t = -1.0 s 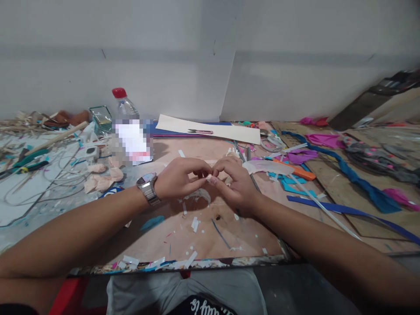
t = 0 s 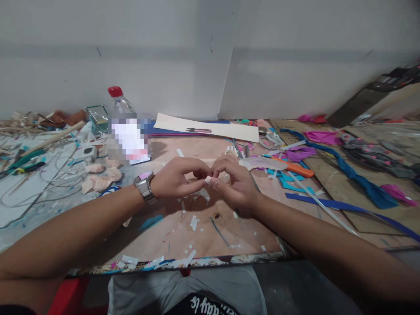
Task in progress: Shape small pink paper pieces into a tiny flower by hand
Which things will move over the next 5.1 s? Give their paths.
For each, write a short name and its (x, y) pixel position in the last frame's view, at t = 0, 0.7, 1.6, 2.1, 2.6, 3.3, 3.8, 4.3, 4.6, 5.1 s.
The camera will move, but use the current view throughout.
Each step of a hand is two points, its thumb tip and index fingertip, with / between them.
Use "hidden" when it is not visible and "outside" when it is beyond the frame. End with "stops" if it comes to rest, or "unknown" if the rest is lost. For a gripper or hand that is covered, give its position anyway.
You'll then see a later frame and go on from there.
pale pink paper flower with trailing strip: (207, 179) (207, 176) (206, 171) (206, 172) (206, 173) (206, 173) (209, 173) (209, 174) (205, 173) (206, 171)
left hand: (209, 181)/(210, 180) (208, 177)/(214, 174) (207, 170)/(210, 169) (208, 169)/(210, 170) (206, 172)/(212, 155) (208, 169)/(212, 158) (214, 171)/(205, 179) (211, 173)/(205, 179) (210, 173)/(209, 172) (212, 173)/(208, 173)
right hand: (210, 178)/(214, 181) (208, 175)/(214, 175) (207, 172)/(212, 173) (208, 171)/(212, 173) (205, 174)/(207, 170) (206, 175)/(207, 173) (208, 175)/(211, 171) (209, 176)/(210, 172) (207, 176)/(207, 173) (209, 174)/(211, 170)

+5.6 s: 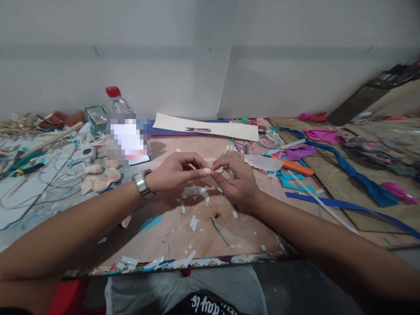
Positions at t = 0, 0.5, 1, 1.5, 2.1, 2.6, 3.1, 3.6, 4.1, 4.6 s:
right hand: (210, 172)/(214, 172) (209, 174)/(212, 172) (212, 172)/(213, 173) (211, 175)/(208, 171) (208, 174)/(207, 171) (207, 174)/(203, 168) (209, 172)/(211, 168) stops

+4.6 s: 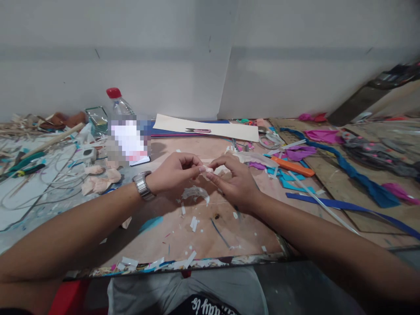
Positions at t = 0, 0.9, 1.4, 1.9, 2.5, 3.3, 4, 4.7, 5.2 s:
left hand: (210, 170)/(202, 175) (211, 177)/(212, 164) (210, 177)/(206, 174) (207, 170)/(209, 163) (203, 164)/(205, 162) (209, 170)/(209, 168) (211, 171)/(207, 167) (212, 172)/(209, 168) (210, 173)/(211, 154)

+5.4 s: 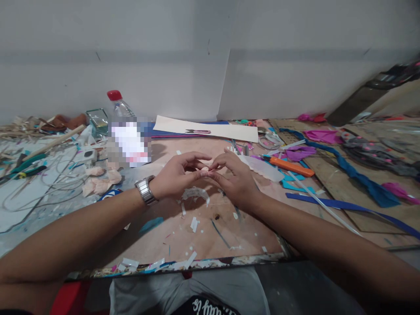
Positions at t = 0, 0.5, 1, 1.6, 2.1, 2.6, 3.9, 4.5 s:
left hand: (210, 172)/(212, 159) (210, 171)/(207, 168) (209, 171)/(208, 168) (210, 173)/(209, 169) (206, 170)/(208, 168) (208, 172)/(210, 162) (208, 172)/(208, 170) (207, 169)/(207, 168)

